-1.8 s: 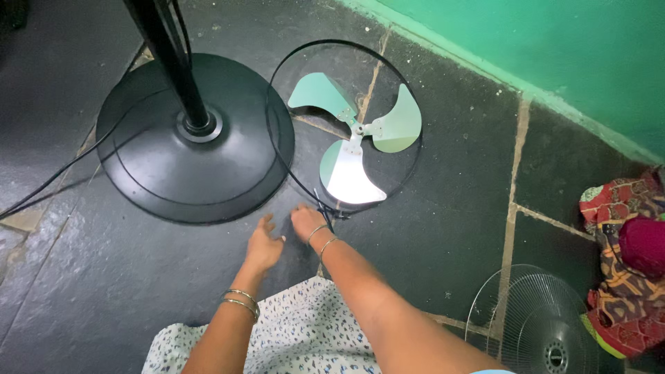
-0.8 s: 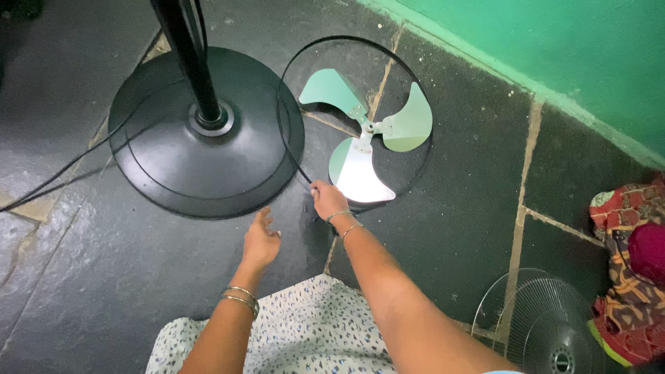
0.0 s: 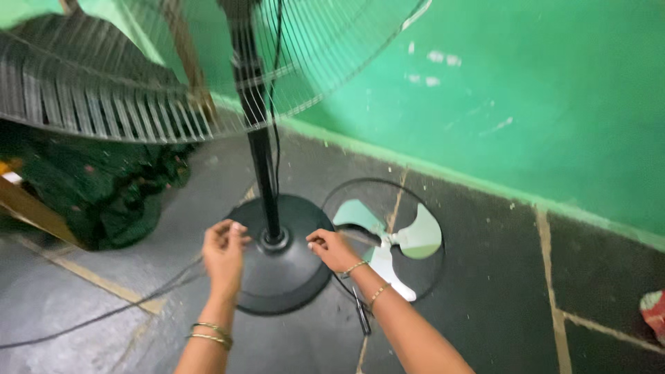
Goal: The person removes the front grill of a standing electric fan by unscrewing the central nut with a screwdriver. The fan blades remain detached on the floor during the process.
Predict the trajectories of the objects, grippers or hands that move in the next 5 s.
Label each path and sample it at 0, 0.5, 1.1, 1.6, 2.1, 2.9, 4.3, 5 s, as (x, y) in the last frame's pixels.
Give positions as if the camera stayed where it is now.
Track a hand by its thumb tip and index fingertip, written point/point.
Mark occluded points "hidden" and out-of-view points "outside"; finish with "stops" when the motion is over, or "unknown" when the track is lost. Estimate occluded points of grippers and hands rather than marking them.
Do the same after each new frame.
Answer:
rear wire fan grill: (197, 47) outside outside stops
small metal screw: (310, 242) (279, 66) outside outside outside outside stops
left hand: (235, 226)/(232, 223) (57, 63)/outside outside outside outside outside outside outside
right hand: (311, 246)/(309, 240) (279, 71)/(281, 66) outside outside outside outside outside outside

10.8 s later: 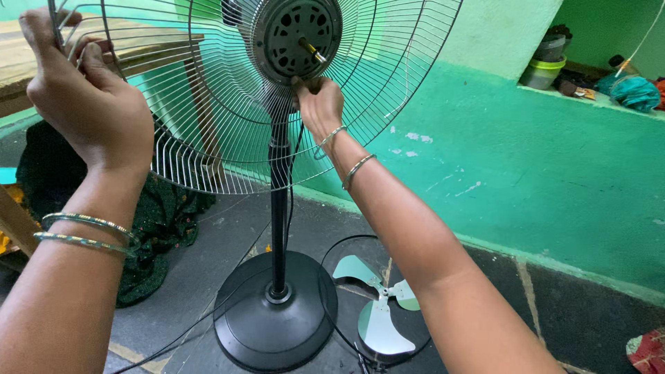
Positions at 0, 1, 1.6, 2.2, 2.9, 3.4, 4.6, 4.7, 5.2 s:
rear wire fan grill: (265, 55) (266, 54) (264, 52) (267, 48) (272, 45) (274, 46) (259, 71) (257, 85) (232, 165)
left hand: (82, 54)/(60, 23) (81, 57)/(52, 20) (82, 61)/(64, 32) (82, 63)/(48, 26) (87, 69)/(58, 34) (99, 76)/(59, 41) (148, 139)/(109, 128) (166, 172)/(122, 162) (294, 327)/(283, 320)
right hand: (294, 83)/(302, 90) (296, 86)/(306, 78) (297, 95)/(302, 78) (298, 80)/(301, 88) (302, 88)/(305, 84) (302, 89)/(308, 85) (311, 205)/(306, 203) (310, 220)/(306, 218) (327, 306)/(324, 308)

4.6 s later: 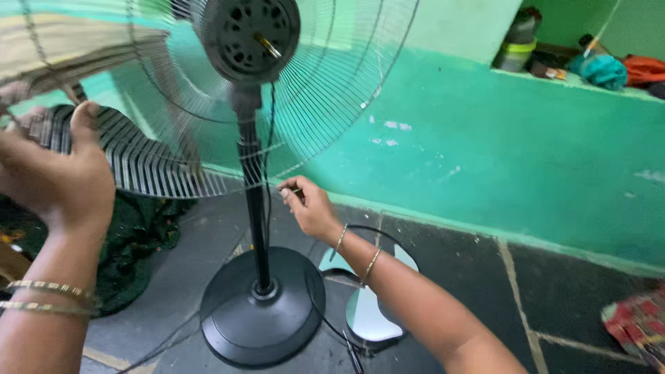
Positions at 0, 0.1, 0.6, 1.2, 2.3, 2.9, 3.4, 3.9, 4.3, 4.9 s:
rear wire fan grill: (218, 52) (217, 67) (200, 156) (200, 156) (200, 156) (200, 156) (200, 156) (209, 49) (229, 55) (221, 52)
small metal screw: hidden hidden hidden (333, 341) (332, 343) (325, 309) (306, 197) (297, 55) (303, 35) (302, 35)
left hand: (89, 130)/(38, 119) (117, 166)/(61, 158) (280, 316)/(269, 311) outside/(312, 347) outside/(305, 348) (298, 340)/(284, 314) (160, 217)/(72, 212) (234, 103)/(247, 54) (217, 76)/(251, 18) (205, 55)/outside
right hand: (284, 192)/(279, 189) (285, 207)/(282, 205) (314, 292)/(311, 294) (341, 355)/(340, 350) (340, 345)/(335, 341) (330, 318)/(325, 313) (305, 204)/(306, 192) (296, 53)/(297, 58) (304, 32)/(300, 49) (304, 33)/(299, 43)

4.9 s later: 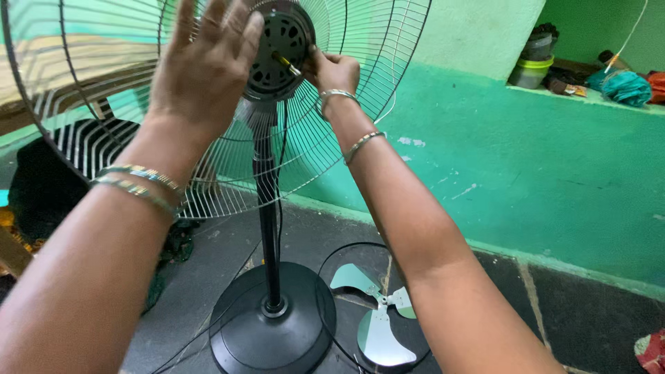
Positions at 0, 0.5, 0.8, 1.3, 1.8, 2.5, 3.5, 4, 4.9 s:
black-handled screwdriver: (359, 366) (359, 366) (359, 366) (359, 366) (359, 361) (339, 325) (335, 86) (330, 84) (327, 78)
rear wire fan grill: (239, 64) (242, 63) (242, 87) (228, 182) (228, 182) (228, 182) (259, 54) (260, 60) (260, 64)
small metal screw: (313, 48) (309, 50) (316, 82) hidden hidden hidden hidden hidden hidden
left hand: (220, 60)/(252, 10) (108, 141)/(17, 110) (129, 184)/(87, 170) (303, 349)/(289, 320) outside/(313, 352) (277, 287)/(265, 262) outside outside outside
right hand: (314, 46)/(309, 55) (312, 50)/(311, 59) (318, 82)/(323, 89) (327, 303)/(327, 300) outside/(360, 372) (344, 339)/(343, 327) (328, 90)/(330, 85) (329, 102)/(328, 94) (328, 91)/(339, 84)

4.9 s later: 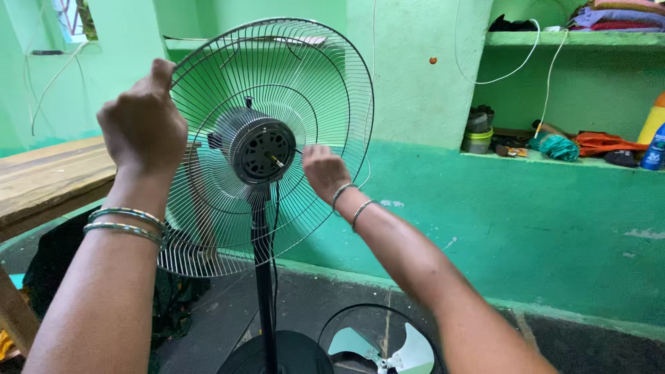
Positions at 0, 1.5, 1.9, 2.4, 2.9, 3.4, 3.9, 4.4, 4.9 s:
black-handled screwdriver: (303, 154) (303, 163) (302, 152) (302, 162) (308, 166) (303, 160) (308, 165) (302, 161) (306, 168)
left hand: (160, 91)/(165, 79) (147, 90)/(152, 79) (144, 92)/(149, 75) (135, 90)/(143, 78) (138, 99)/(147, 89) (141, 93)/(145, 76) (142, 103)/(150, 95) (142, 98)/(148, 87) (140, 101)/(149, 93)
right hand: (306, 162)/(314, 157) (306, 167)/(315, 163) (316, 155)/(315, 148) (301, 160)/(305, 169) (311, 168)/(317, 159) (303, 165)/(314, 164) (303, 166)/(314, 166) (307, 169)/(309, 161) (309, 162)/(309, 173)

